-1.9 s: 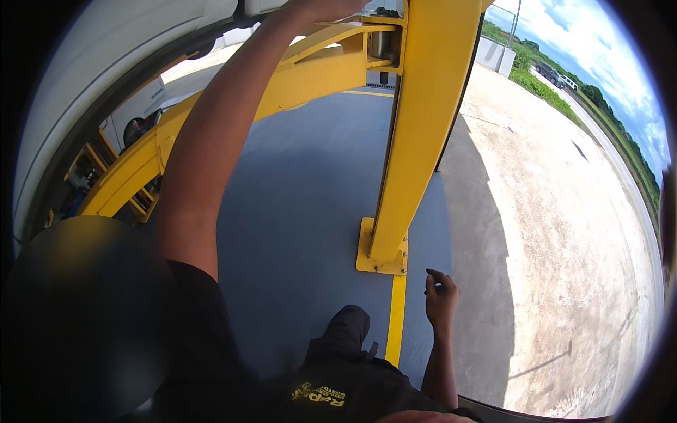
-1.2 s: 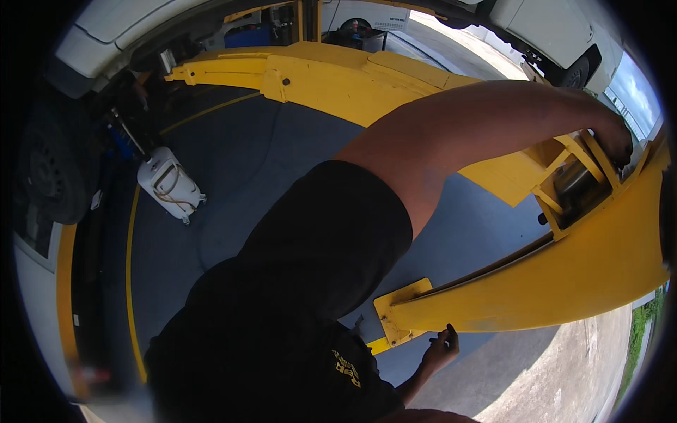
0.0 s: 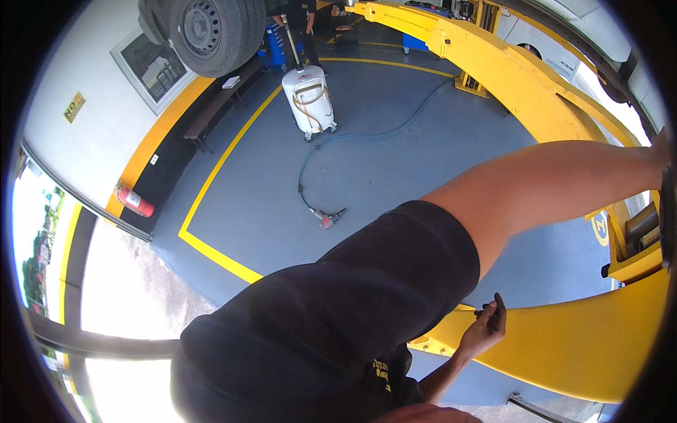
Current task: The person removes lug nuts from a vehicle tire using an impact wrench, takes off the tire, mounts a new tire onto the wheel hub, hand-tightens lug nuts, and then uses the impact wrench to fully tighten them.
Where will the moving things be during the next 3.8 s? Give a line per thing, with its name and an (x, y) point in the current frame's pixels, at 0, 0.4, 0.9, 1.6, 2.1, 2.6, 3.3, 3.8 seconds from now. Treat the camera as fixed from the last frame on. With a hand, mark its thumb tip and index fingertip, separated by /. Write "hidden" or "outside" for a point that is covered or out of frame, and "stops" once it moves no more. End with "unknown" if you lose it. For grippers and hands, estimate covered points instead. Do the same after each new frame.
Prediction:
handful of metal lug nuts: hidden (427, 250) (262, 220) (203, 205) (196, 148) (200, 127) stops
steel lug nut: hidden hidden hidden (205, 98) (201, 20) (208, 15) stops
right hand: (498, 308)/(498, 300) (442, 270)/(457, 256) (259, 221)/(257, 207) (205, 97)/(207, 95) (199, 23)/(200, 17) (207, 17)/(209, 12) (203, 16)/(207, 12) (205, 14)/(211, 7)

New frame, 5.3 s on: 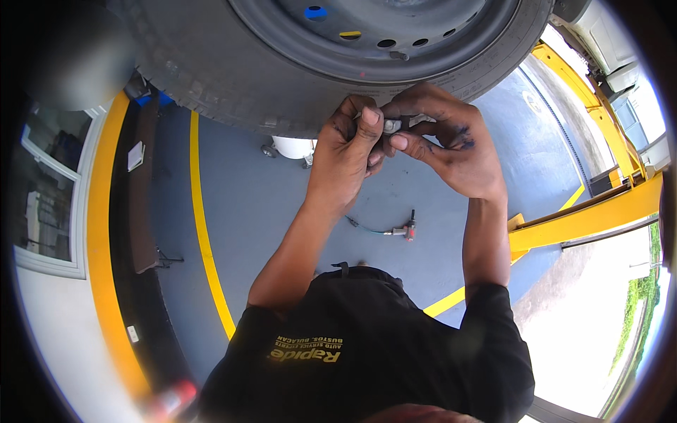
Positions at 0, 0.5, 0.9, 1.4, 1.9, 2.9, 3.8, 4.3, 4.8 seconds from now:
handful of metal lug nuts: (369, 135) (366, 143) (379, 124) (396, 130) (397, 134) (404, 136) (400, 125) (360, 133) (328, 179)
steel lug nut: (392, 126) (435, 6) outside stops
steel lug nut: hidden hidden hidden hidden hidden hidden (410, 109) outside outside
left hand: (371, 100)/(381, 124) (395, 125)/(383, 140) (405, 111)/(392, 113) (421, 118)/(403, 112) (424, 121)/(405, 112) (428, 124)/(414, 121) (382, 80)/(408, 84) (372, 133)/(382, 113) (336, 170)/(355, 153)
right hand: (391, 135)/(386, 112) (423, 18)/(437, 7) (414, 13)/(426, 4) (424, 9)/(440, 10) (405, 14)/(444, 32) (423, 6)/(446, 3) (419, 123)/(413, 99) outside outside

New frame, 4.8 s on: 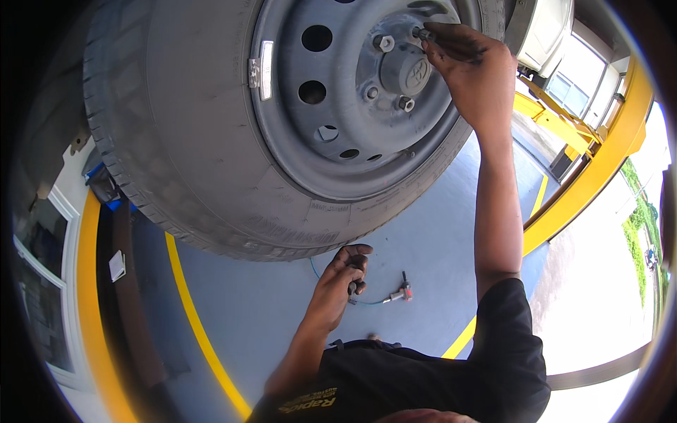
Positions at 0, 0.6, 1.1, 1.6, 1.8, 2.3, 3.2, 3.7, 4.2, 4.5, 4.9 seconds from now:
handful of metal lug nuts: (353, 283) (337, 289) (332, 297) (344, 273) (343, 258) (374, 225) hidden hidden hidden hidden hidden
steel lug nut: hidden hidden hidden (356, 240) (358, 218) (390, 195) (387, 93) (384, 92) (384, 94) (378, 94) (377, 94)
left hand: (359, 275)/(370, 254) (343, 284)/(352, 265) (337, 269)/(347, 269) (349, 229)/(372, 238) (343, 207)/(367, 206) (379, 184)/(369, 187) (347, 235)/(335, 227) (349, 235)/(331, 220) (350, 234)/(340, 227) (348, 234)/(337, 223) (353, 235)/(342, 226)
right hand: (426, 44)/(433, 31) (432, 25)/(443, 40) (436, 15)/(448, 35) (436, 19)/(451, 38) (445, 17)/(450, 43) (399, 204)/(395, 182) (389, 102)/(402, 91) (395, 74)/(402, 105) (387, 97)/(405, 88) (384, 90)/(404, 92) (403, 84)/(415, 102)

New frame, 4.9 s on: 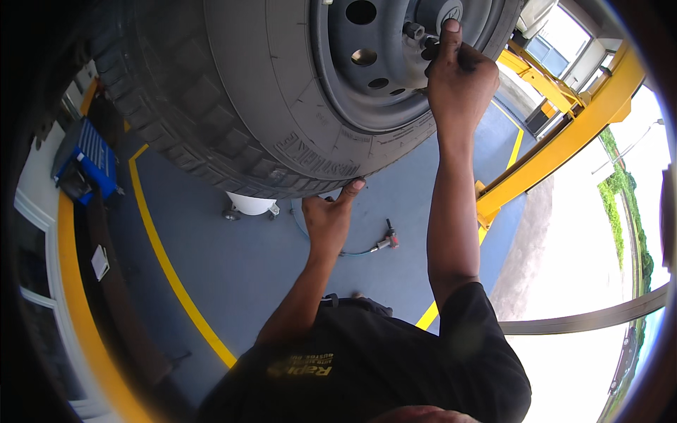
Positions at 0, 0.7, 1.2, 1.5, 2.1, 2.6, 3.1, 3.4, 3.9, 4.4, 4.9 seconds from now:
grey and red pneumatic impact wrench: (391, 239) (391, 239) (391, 239) (391, 239) (391, 239) (391, 239) (391, 239) (391, 239) (391, 239) (404, 235) (472, 203)
steel lug nut: hidden (370, 229) (422, 190) (443, 16) (438, 15) (458, 23) stops
left hand: (363, 179)/(347, 172) (321, 204)/(361, 204) (378, 186)/(388, 167) (378, 206)/(371, 197) (361, 205)/(360, 197) (346, 197)/(348, 193) (342, 200)/(347, 197) (339, 205)/(342, 203) (359, 257)/(358, 263) (373, 261)/(372, 266) (471, 220)/(470, 194)
right hand: (428, 26)/(432, 46) (385, 213)/(379, 198) (424, 195)/(425, 177) (438, 27)/(442, 13) (447, 8)/(452, 24) (456, 14)/(449, 15) (461, 21)/(447, 46) (495, 102)/(470, 105) (379, 267)/(380, 273) (394, 239)/(391, 241) (452, 229)/(455, 227)

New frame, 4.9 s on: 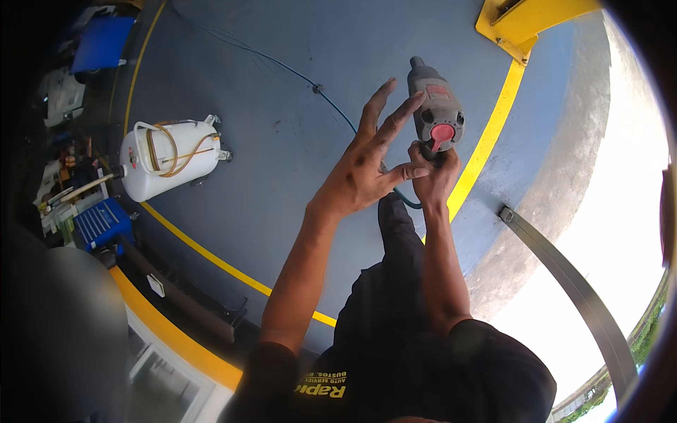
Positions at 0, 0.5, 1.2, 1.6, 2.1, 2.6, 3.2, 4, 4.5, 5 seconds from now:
grey and red pneumatic impact wrench: (435, 109) outside outside outside outside hidden hidden hidden hidden hidden
left hand: (428, 173)/(414, 93) outside outside/(162, 414) (176, 417)/(192, 404) unknown
right hand: (414, 148)/(426, 135) (401, 402)/(400, 404) (295, 392)/(246, 376) (316, 379)/(293, 364) outside unknown

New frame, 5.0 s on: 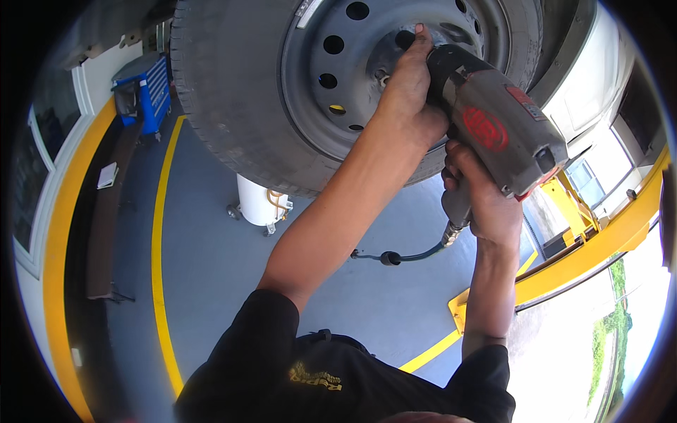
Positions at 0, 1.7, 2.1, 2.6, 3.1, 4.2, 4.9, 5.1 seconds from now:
grey and red pneumatic impact wrench: (492, 122) (507, 160) (484, 161) (490, 171) (447, 157) (424, 153) (514, 130) (508, 126)
left hand: (416, 28)/(459, 44) (452, 98)/(481, 97) (440, 77)/(459, 92) (424, 100)/(457, 97) (379, 67)/(416, 80) (366, 72)/(412, 81) (434, 50)/(462, 57) (437, 46)/(469, 52)
right hand: (453, 144)/(454, 139) (482, 184)/(481, 172) (459, 187)/(460, 178) (456, 197)/(458, 187) (416, 193)/(421, 186) (404, 183)/(412, 168) (480, 146)/(477, 140) (474, 144)/(475, 137)

